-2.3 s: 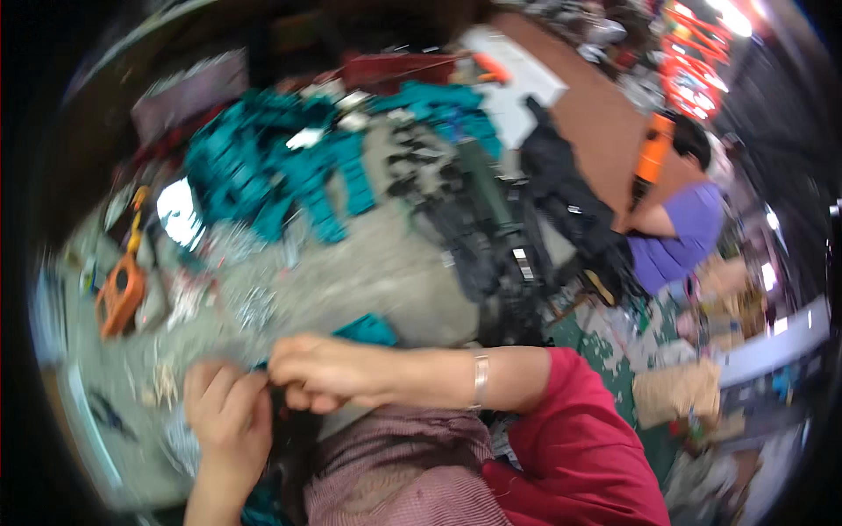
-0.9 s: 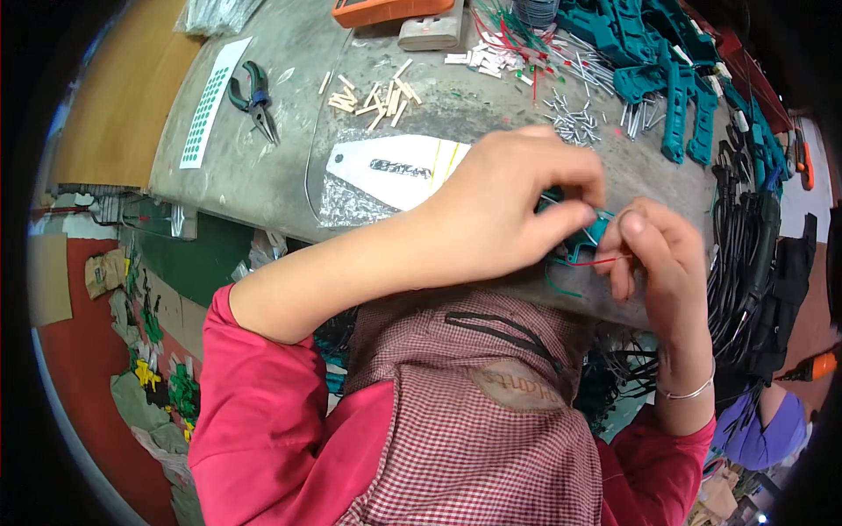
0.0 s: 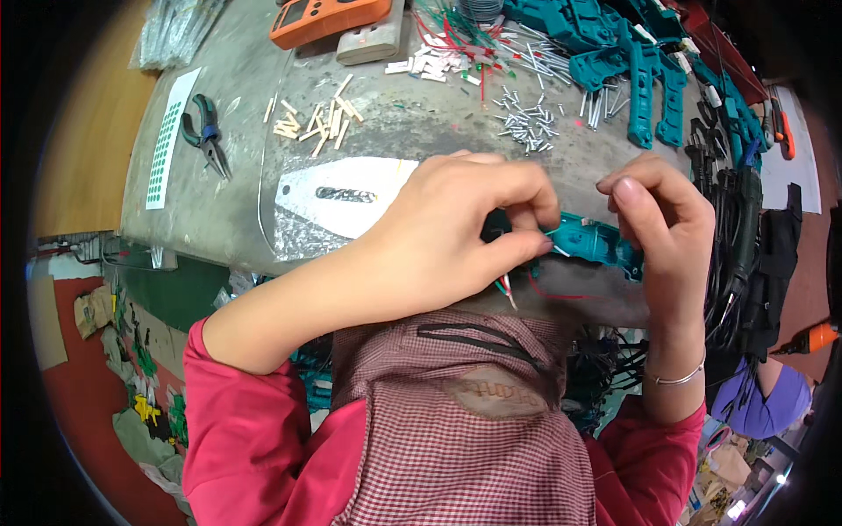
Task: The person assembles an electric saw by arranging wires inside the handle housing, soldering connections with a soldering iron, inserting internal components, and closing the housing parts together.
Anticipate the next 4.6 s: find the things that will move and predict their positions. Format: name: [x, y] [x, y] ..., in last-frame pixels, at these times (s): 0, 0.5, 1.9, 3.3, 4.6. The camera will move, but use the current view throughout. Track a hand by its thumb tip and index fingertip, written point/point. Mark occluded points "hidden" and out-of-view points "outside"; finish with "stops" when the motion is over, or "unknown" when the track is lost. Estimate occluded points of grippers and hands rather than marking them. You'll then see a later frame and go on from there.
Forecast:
left hand: [533, 246]/[530, 224] [530, 217]/[531, 202] [548, 232]/[555, 215] [552, 226]/[553, 206] [550, 382]/[554, 366]
right hand: [609, 193]/[605, 193] [581, 268]/[580, 255] [581, 229]/[573, 242] [697, 211]/[699, 206] [607, 357]/[617, 309]

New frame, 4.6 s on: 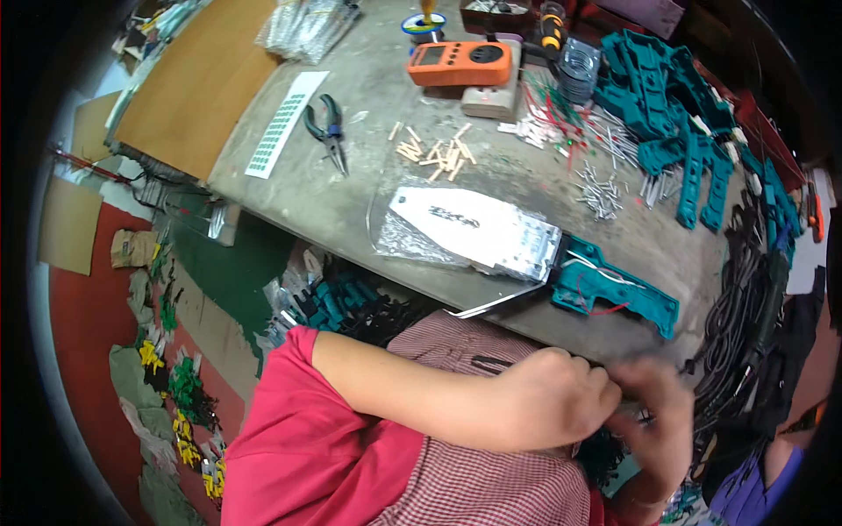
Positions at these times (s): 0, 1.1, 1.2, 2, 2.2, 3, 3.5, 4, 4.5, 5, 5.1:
black power cord: [638, 416] [662, 331] [663, 332] [686, 353] [686, 353] [681, 385] [683, 373] [677, 374] [672, 366] [670, 367] [657, 356]
small white insulating sleeve: hidden hidden hidden [638, 272] [626, 276] [640, 274] [650, 273] [652, 303] hidden hidden hidden
left hand: [580, 410]/[587, 395] [597, 237]/[597, 225] [608, 250]/[609, 238] [646, 297]/[641, 277] [634, 307]/[634, 290] [637, 255]/[648, 249] [651, 286]/[648, 262] [636, 299]/[650, 292] [639, 354]/[662, 345] [615, 223]/[635, 215] [600, 220]/[606, 205]
right hand: [632, 399]/[646, 356] [637, 313]/[630, 318] [641, 310]/[631, 318] [627, 324]/[621, 358] [627, 325]/[621, 355] [667, 329]/[655, 344] [668, 311]/[657, 331] [656, 314]/[653, 327] [646, 340]/[663, 301] [665, 332]/[665, 332] [661, 313]/[659, 312]

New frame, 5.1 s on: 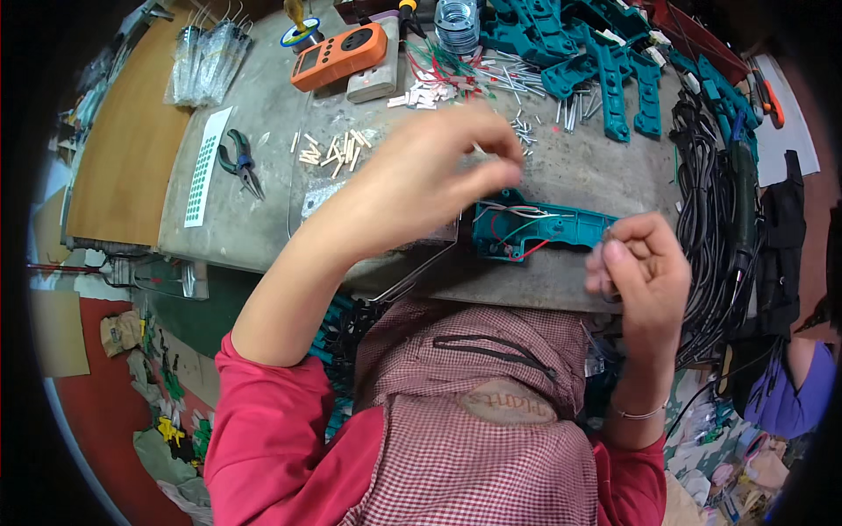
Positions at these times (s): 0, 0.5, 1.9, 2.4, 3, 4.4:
black power cord: [618, 289] [601, 278] [615, 268] [612, 271] [642, 272] [646, 282]
left hand: [499, 159]/[501, 141] [546, 225]/[541, 212] [538, 220]/[540, 207] [540, 226]/[540, 216] [544, 223]/[544, 207] [565, 288]/[575, 273]
right hand: [608, 240]/[607, 239] [578, 222]/[578, 214] [568, 225]/[577, 216] [564, 229]/[573, 219] [536, 279]/[550, 270] [593, 285]/[600, 275]

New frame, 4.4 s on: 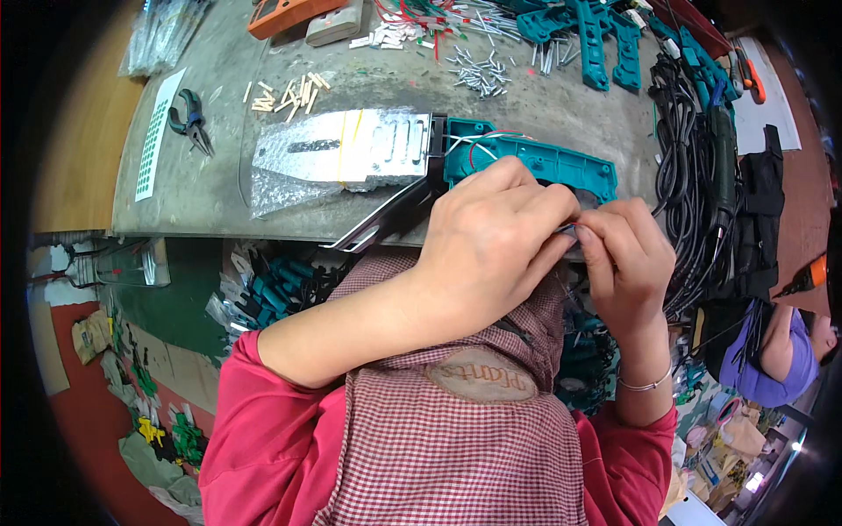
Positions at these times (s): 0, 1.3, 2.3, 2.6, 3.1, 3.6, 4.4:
black and yellow soldering iron: hidden hidden outside outside outside [737, 60] [694, 95]
black power cord: [631, 230] [631, 222] [613, 233] stops
strand of solder wire: hidden hidden hidden [226, 136] [166, 69] [244, 51] [356, 73]
left hand: [547, 233]/[560, 215] [552, 231]/[566, 220] [248, 217]/[245, 205] [240, 218]/[236, 213] [126, 205]/[121, 200] [393, 102]/[414, 86] [510, 107]/[522, 104]
right hand: [578, 230]/[585, 219] [584, 230]/[587, 224] [678, 156]/[662, 186] [617, 84]/[619, 115] outside unknown

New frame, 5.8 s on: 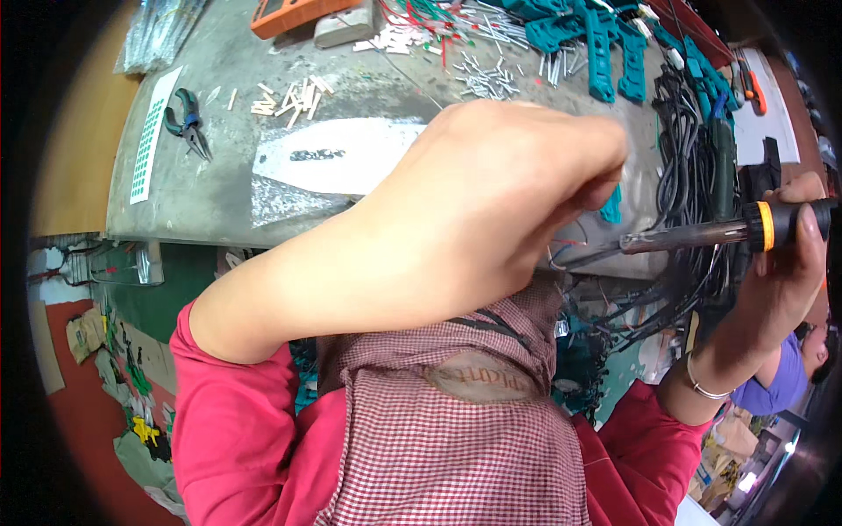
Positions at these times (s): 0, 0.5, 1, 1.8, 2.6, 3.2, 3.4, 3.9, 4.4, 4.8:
black and yellow soldering iron: [753, 227] [730, 226] [726, 221] [703, 192] [679, 196] [681, 196] [681, 198] [699, 43] outside hidden
strand of solder wire: [428, 99] [448, 118] [451, 116] [326, 74] [393, 107] [228, 56] [225, 75] [221, 124] [223, 172] [223, 172]
small white insulating sleeve: [547, 251] [547, 251] [547, 251] [547, 251] [547, 251] [547, 251] [547, 251] [538, 227] [529, 200] [520, 178]
left hand: [559, 196]/[579, 184] [573, 201]/[582, 186] [566, 202]/[577, 183] [496, 196]/[522, 180] [527, 210]/[540, 204] [270, 97]/[262, 91] [287, 101]/[282, 96] [520, 223]/[514, 177] [520, 215]/[516, 188] [506, 167]/[499, 148]
right hand: [805, 203]/[783, 180] [781, 193]/[753, 180] [776, 188]/[751, 180] [743, 170]/[719, 167] [718, 172]/[695, 172] [719, 174]/[696, 172] [718, 175]/[695, 176] [734, 48]/[709, 37] outside [595, 60]/[588, 51]

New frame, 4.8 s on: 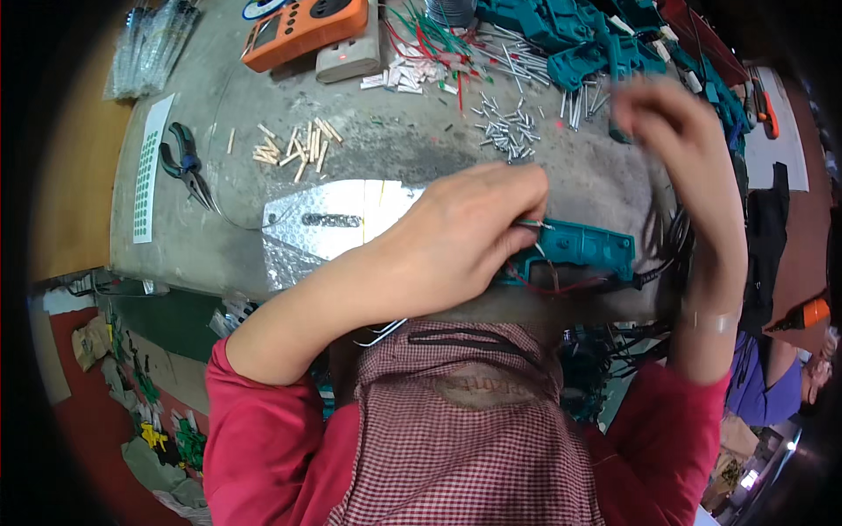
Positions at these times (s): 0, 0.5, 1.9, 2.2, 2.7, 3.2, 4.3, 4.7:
black power cord: [637, 280] [630, 270] [629, 288] [620, 289] [606, 311] stops
small white insulating sleeve: [541, 250] [555, 234] [556, 258] [538, 260] [529, 293] stops
small white wire connector: hidden hidden hidden hidden hidden [455, 98] [554, 205] [536, 216]
left hand: [527, 239]/[523, 222] [534, 234]/[519, 215] [528, 250]/[529, 238] [523, 246]/[528, 228] [512, 230]/[503, 219] [515, 232]/[506, 225] [512, 230]/[502, 224] [508, 240]/[509, 194]
right hand: [626, 118]/[618, 101] [565, 285]/[580, 279] [567, 254]/[565, 265] [555, 265]/[565, 258] [462, 111]/[459, 103] [466, 98]/[469, 90] [557, 200]/[557, 188] [539, 217]/[539, 208]

